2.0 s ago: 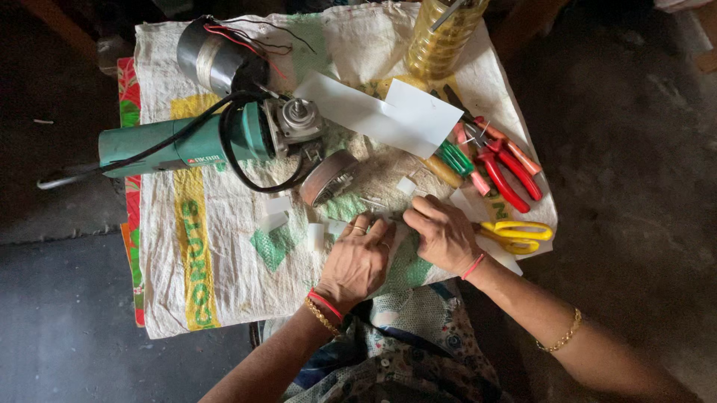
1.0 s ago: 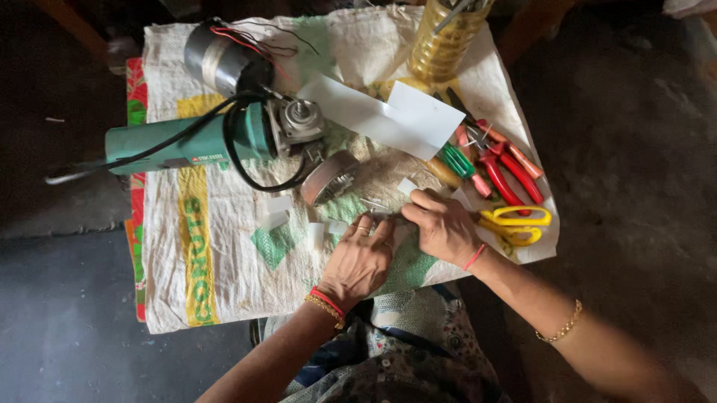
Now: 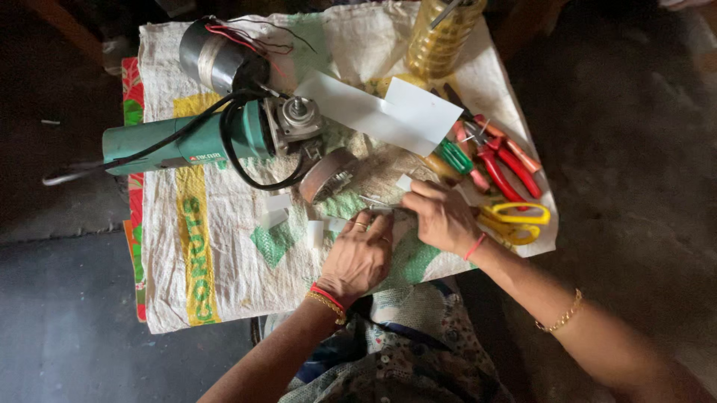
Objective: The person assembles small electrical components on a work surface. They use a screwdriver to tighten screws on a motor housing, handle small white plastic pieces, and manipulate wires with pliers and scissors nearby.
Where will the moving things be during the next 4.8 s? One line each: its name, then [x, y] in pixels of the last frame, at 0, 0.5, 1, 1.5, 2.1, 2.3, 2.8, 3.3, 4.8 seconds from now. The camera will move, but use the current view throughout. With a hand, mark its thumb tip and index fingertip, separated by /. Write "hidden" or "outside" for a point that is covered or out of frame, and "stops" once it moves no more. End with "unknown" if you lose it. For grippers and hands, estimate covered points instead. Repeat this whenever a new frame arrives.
long narrow white plastic strip: [487, 242] [487, 242] [487, 242] [493, 275] [389, 147] [356, 105] [340, 150] stops
thin metal rod: [390, 207] [381, 173] [408, 215] [401, 208] [397, 206] [399, 206] [408, 213] [395, 216] [388, 220]
left hand: [380, 248]/[381, 236] [384, 228]/[383, 213] [388, 226]/[380, 209] [467, 312]/[493, 286] [370, 209]/[383, 197] [367, 118]/[352, 99] [381, 237]/[401, 194] [380, 223]/[392, 191] [374, 225]/[377, 182]
right hand: [421, 204]/[414, 208] [397, 180]/[391, 175] [421, 217]/[422, 218] [413, 210]/[414, 204] [413, 203]/[414, 205] [410, 208]/[413, 204] [411, 218]/[415, 214] [416, 216]/[410, 212] [416, 222]/[413, 220]

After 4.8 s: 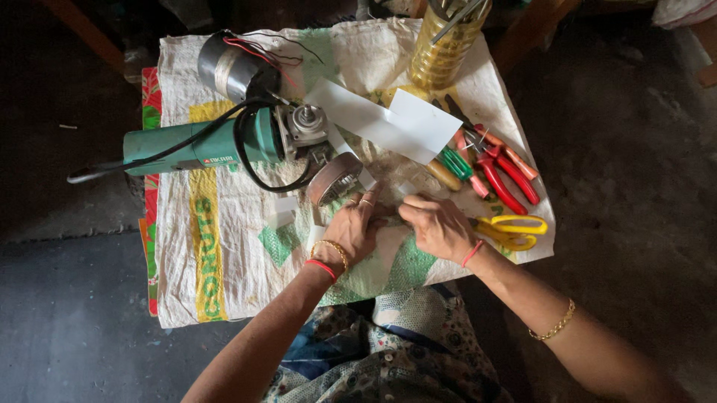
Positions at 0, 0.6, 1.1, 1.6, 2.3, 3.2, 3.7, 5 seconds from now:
left hand: [378, 223]/[380, 181] [377, 222]/[381, 187] [377, 220]/[385, 200] [375, 220]/[383, 189] [371, 220]/[375, 180] [385, 202]/[383, 201] [378, 206]/[379, 199] [378, 209]/[375, 203]
right hand: [418, 219]/[415, 217] [417, 220]/[420, 225] [417, 219]/[415, 216] [416, 222]/[414, 220] [400, 230]/[400, 226] [404, 200]/[401, 187] [404, 211]/[390, 192] [398, 215]/[389, 202]

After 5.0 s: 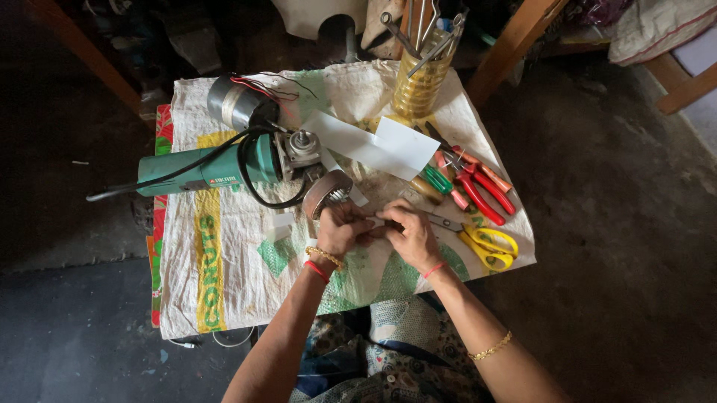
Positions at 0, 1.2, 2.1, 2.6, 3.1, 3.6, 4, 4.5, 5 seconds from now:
round metal motor stator: [327, 194] [327, 194] [347, 182] [353, 179] stops
small white plastic piece: [375, 223] [375, 225] [363, 201] [361, 198] hidden hidden hidden hidden [362, 196]
left hand: [371, 222]/[368, 217] [365, 218]/[366, 219] [371, 156]/[359, 157] [378, 158]/[366, 157] stops
right hand: [389, 227]/[380, 215] [385, 231]/[385, 222] [371, 207]/[374, 202] [367, 198]/[372, 197] [366, 191]/[368, 193] [357, 194]/[365, 196] [359, 192]/[366, 194] [359, 192]/[361, 193] [353, 202]/[370, 194]

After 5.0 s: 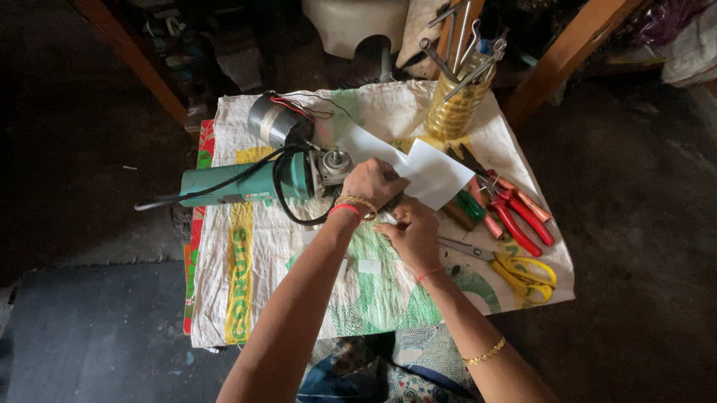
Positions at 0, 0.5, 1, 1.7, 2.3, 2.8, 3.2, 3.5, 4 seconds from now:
right hand: [378, 224]/[395, 217] [383, 217]/[393, 218] [382, 214]/[389, 213] [382, 218]/[387, 213] [384, 211]/[388, 211] stops

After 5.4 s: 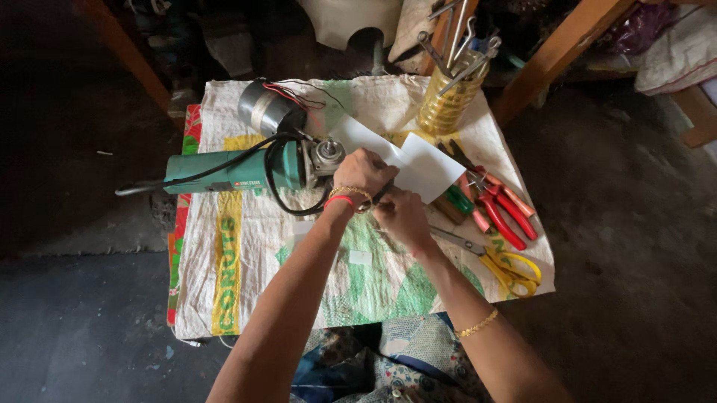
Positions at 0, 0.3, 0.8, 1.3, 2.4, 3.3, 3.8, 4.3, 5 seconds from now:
green-handled screwdriver: [457, 199] [457, 199] [444, 188] [428, 237] [415, 220] [407, 232] [408, 233] [417, 227] [407, 233]
right hand: [380, 204]/[380, 205] [390, 209]/[385, 208] [440, 194]/[454, 180] [433, 249]/[431, 231] [428, 238]/[412, 220] [409, 241]/[405, 222] [420, 245]/[409, 219] [429, 241]/[412, 218] [416, 243]/[410, 232]

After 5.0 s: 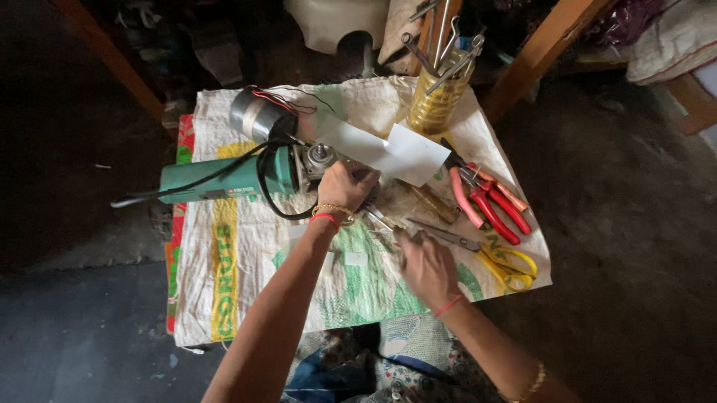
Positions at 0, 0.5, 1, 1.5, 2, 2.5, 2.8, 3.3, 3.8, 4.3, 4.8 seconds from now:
green-handled screwdriver: [400, 236] [404, 243] [408, 249] [412, 255] [412, 255] [412, 255] [412, 255] [422, 242] [432, 229] [449, 246] [416, 232]
left hand: [378, 175]/[369, 170] [376, 174]/[368, 169] [376, 172]/[368, 171] [375, 172]/[365, 172] [375, 175]/[367, 175] [374, 173]/[367, 172] [376, 173]/[369, 173] [380, 165]/[377, 161] [401, 183]/[376, 184] [377, 153]/[371, 163] [388, 157]/[375, 173]
right hand: [410, 245]/[403, 235] [394, 216]/[392, 210] [371, 211]/[376, 208] [368, 218]/[373, 211] [370, 217]/[373, 206] [365, 225]/[370, 210] [363, 223]/[366, 211] [401, 237]/[401, 216] [417, 226]/[426, 208] [437, 259]/[441, 234] [426, 246]/[415, 224]

